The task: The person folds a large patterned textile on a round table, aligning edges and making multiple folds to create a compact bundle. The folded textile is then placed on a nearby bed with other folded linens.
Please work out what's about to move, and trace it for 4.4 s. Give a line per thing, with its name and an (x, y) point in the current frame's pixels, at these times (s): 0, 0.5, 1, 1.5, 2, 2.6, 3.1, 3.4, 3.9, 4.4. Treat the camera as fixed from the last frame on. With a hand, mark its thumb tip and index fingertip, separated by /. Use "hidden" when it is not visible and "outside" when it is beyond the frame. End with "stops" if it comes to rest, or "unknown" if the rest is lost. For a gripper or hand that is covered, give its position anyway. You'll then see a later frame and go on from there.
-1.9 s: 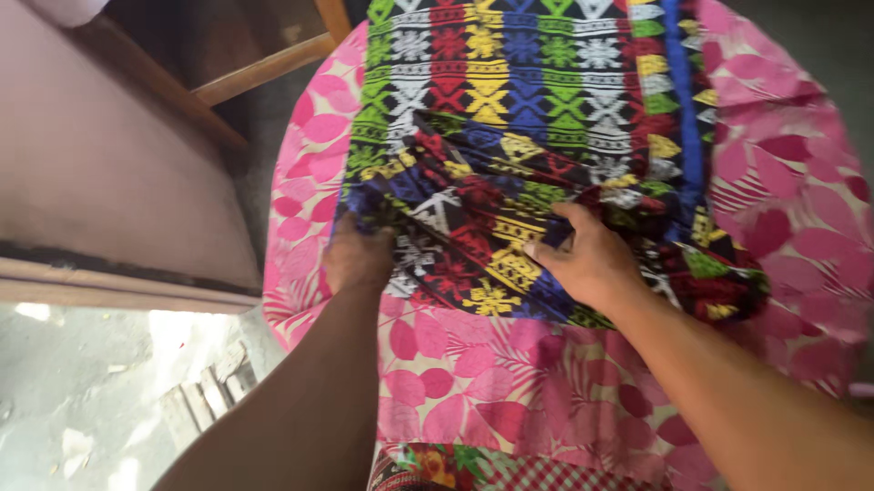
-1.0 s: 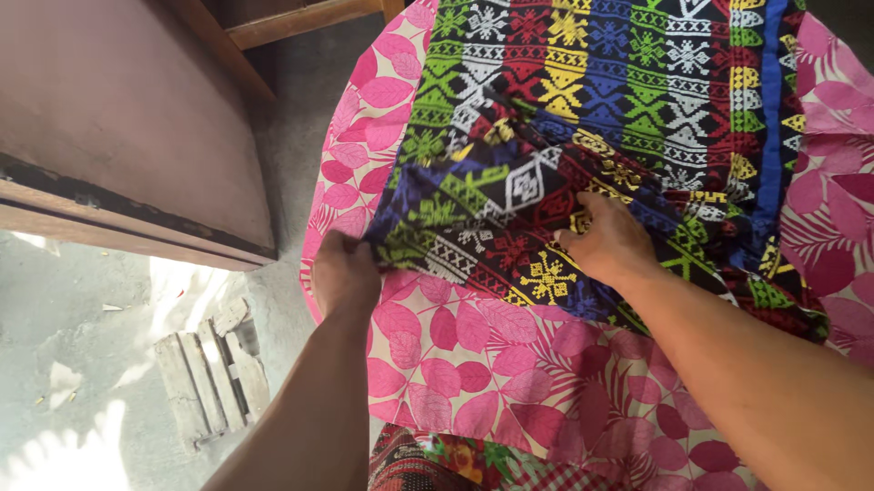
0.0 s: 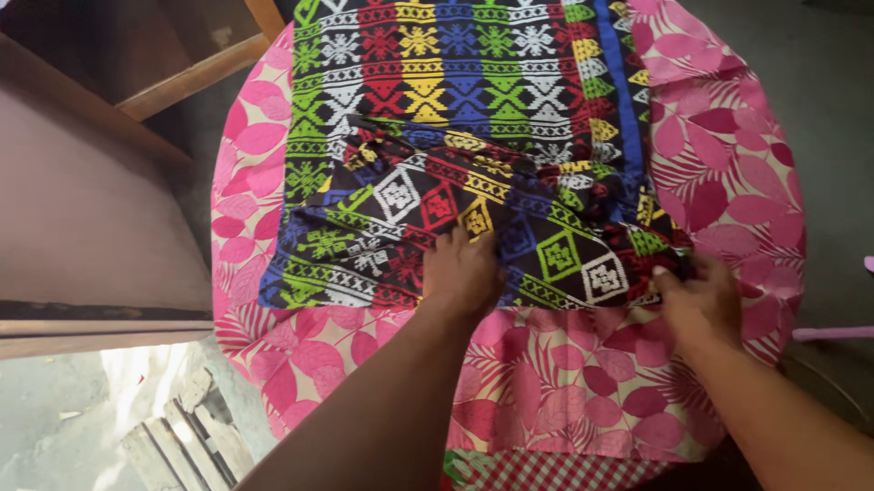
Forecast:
black multicolored patterned textile: (467, 143) (473, 145) (475, 144) (482, 137) (472, 148) (458, 150) (450, 146) (427, 132) (450, 118) (455, 115)
left hand: (498, 265)/(497, 237) (533, 244)/(534, 229) (550, 266)/(533, 244) (552, 147)/(529, 109) (382, 202)/(340, 166) (371, 198)/(347, 198) (360, 194)/(333, 193) (275, 154)/(265, 159) (292, 254)/(261, 279) (258, 246)/(277, 256)
right hand: (661, 270)/(688, 263) (670, 296)/(678, 297) (655, 223)/(666, 233) (713, 175)/(704, 171) (614, 198)/(651, 179) (561, 223)/(590, 176) (572, 200)/(589, 182) (525, 122)/(548, 85) (602, 199)/(628, 198) (627, 174)/(633, 183)

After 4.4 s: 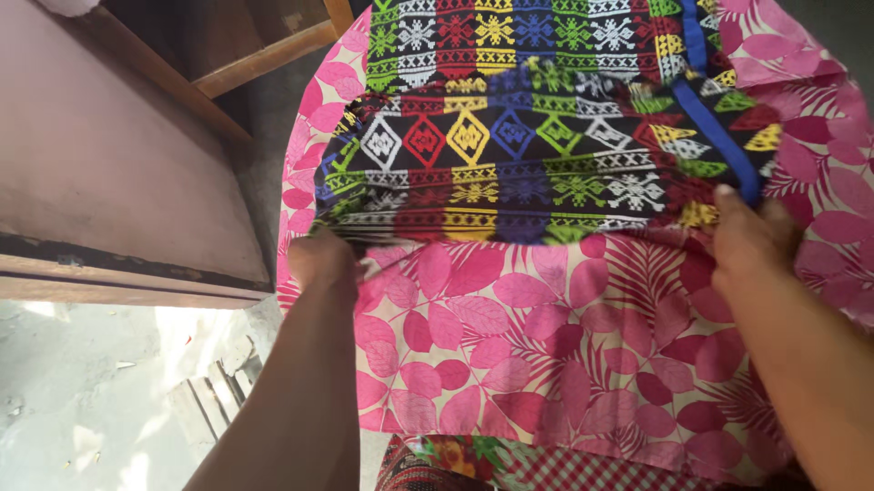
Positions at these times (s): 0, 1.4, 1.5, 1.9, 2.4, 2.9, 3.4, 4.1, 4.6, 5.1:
black multicolored patterned textile: (544, 112) (550, 143) (546, 141) (545, 143) (525, 139) (514, 136) (520, 140) (536, 163) stops
left hand: (332, 223)/(347, 236) (454, 226)/(415, 187) (442, 216)/(407, 185) (376, 164)/(359, 146) (360, 170)/(353, 158) (327, 107)/(311, 98) (417, 188)/(386, 136) (555, 289)/(562, 274) (582, 287)/(588, 269) (623, 288)/(630, 270)
right hand: (718, 189)/(723, 199) (717, 243)/(761, 225) (716, 236)/(751, 214) (508, 235)/(512, 191) (471, 243)/(487, 194) (470, 236)/(483, 195) (521, 218)/(554, 177) (699, 327)/(724, 317) (734, 389)/(743, 395) (700, 361)/(706, 363)

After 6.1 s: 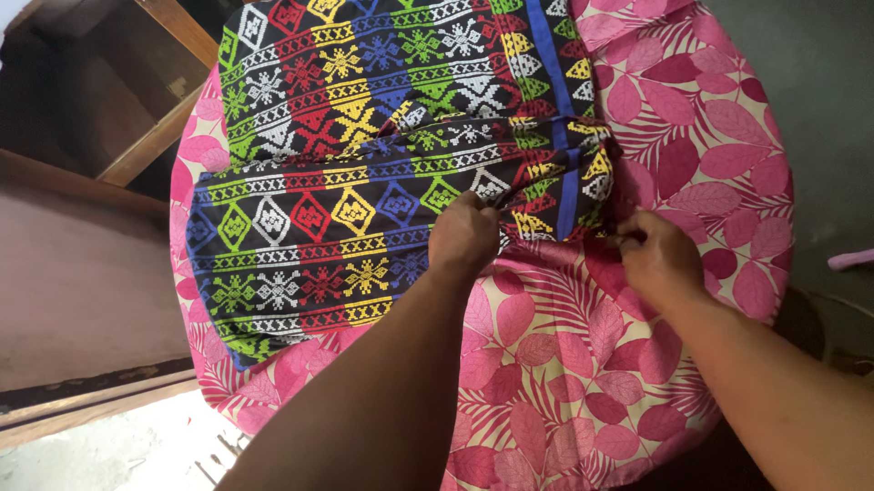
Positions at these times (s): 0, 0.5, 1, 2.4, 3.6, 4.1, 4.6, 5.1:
black multicolored patterned textile: (403, 153) (401, 152) (409, 153) (399, 150) (361, 165) (368, 160) (369, 144) (391, 140)
left hand: (490, 209)/(484, 214) (486, 206)/(481, 210) (480, 199)/(472, 204) (338, 314)/(326, 270) (270, 330)/(280, 317) (251, 232)/(255, 227) (281, 200)/(250, 199) (267, 251)/(302, 261)
right hand: (623, 237)/(622, 228) (604, 208)/(607, 211) (563, 225)/(579, 223) (513, 261)/(509, 207) (532, 235)/(538, 219) (518, 162)/(532, 139) (471, 160)/(492, 160) (540, 162)/(539, 169)

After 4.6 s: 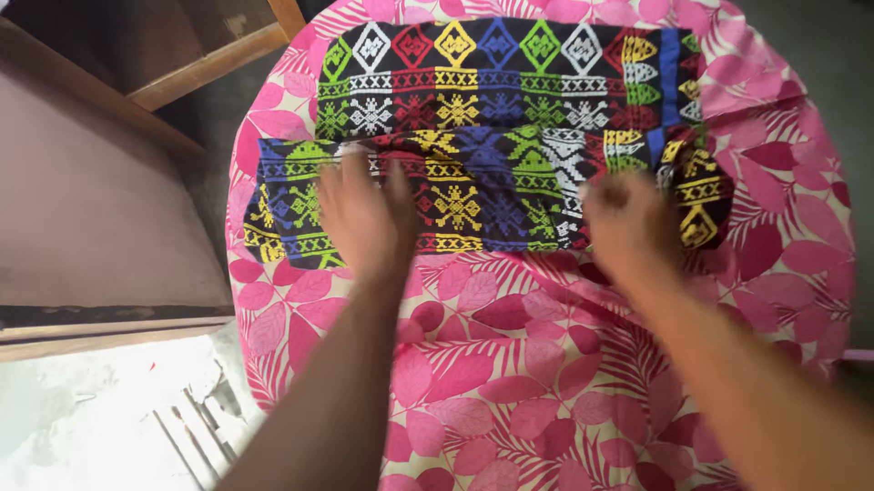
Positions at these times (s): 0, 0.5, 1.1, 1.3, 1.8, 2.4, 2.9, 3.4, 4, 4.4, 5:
black multicolored patterned textile: (498, 143) (502, 142) (495, 157) (489, 161) (484, 164) (484, 166) (486, 168) (490, 173) stops
left hand: (395, 170)/(365, 159) (345, 210)/(368, 229) (328, 236)/(339, 255) (331, 250)/(341, 268) (283, 241)/(283, 253) (273, 220)/(232, 227) (241, 186)/(244, 202) (419, 223)/(397, 182) (411, 215)/(404, 182) (352, 219)/(312, 188) (361, 254)/(374, 215)
right hand: (585, 191)/(601, 197) (634, 210)/(627, 216) (671, 249)/(674, 262) (690, 247)/(690, 256) (671, 230)/(669, 250) (685, 223)/(683, 251) (671, 222)/(685, 243) (517, 229)/(549, 189) (502, 235)/(527, 190) (584, 231)/(627, 197) (561, 301)/(564, 226)

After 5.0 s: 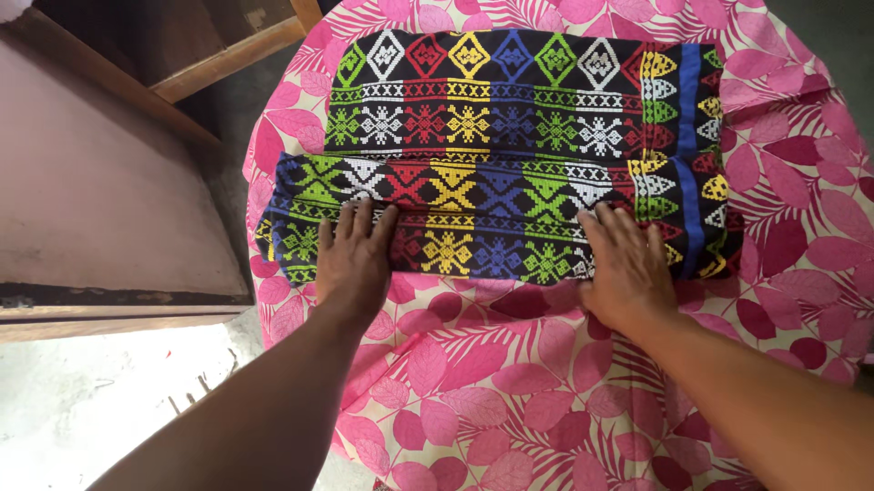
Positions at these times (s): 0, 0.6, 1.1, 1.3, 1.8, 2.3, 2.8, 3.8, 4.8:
black multicolored patterned textile: (511, 158) (503, 155) (506, 153) (506, 146) (510, 125) (520, 128) (530, 190) (488, 207) (500, 205)
left hand: (380, 240)/(392, 201) (362, 225)/(375, 205) (352, 201)/(358, 200) (356, 173)/(356, 170) (355, 47)/outside (386, 149)/(402, 156) (351, 204)/(362, 197) (279, 240)/(271, 250) (299, 230)/(292, 241)
right hand: (581, 286)/(585, 211) (602, 260)/(605, 222) (530, 263)/(558, 183) (564, 245)/(588, 192) (623, 112)/(653, 78) (640, 146)/(620, 171) (655, 221)/(638, 233) (601, 229)/(607, 244) (656, 243)/(660, 239)

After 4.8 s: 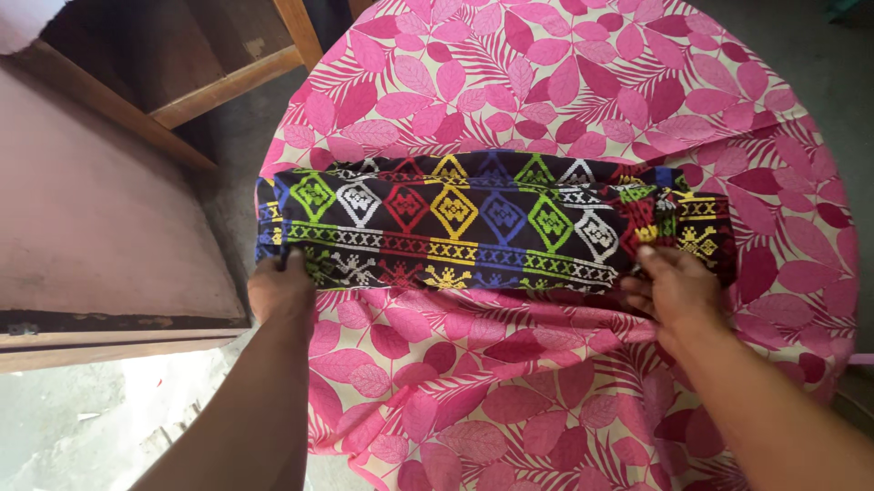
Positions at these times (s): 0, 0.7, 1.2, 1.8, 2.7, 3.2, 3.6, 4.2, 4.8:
black multicolored patterned textile: (494, 224) (499, 222) (496, 228) (502, 199) (516, 200) (492, 209) (465, 204) (458, 197) (577, 154)
left hand: (299, 251)/(291, 262) (303, 241)/(290, 256) (318, 176)/(301, 180) (460, 195)/(453, 152) (353, 207)/(283, 204) (314, 240)/(325, 239) (295, 245)/(301, 243) (289, 213)/(293, 213) (687, 227)/(666, 169)
right hand: (644, 257)/(648, 253) (656, 268)/(663, 264) (643, 202)/(657, 212) (534, 208)/(551, 166) (585, 222)/(608, 177) (542, 237)/(552, 194) (464, 241)/(473, 189) (478, 189)/(477, 189) (636, 143)/(638, 143)

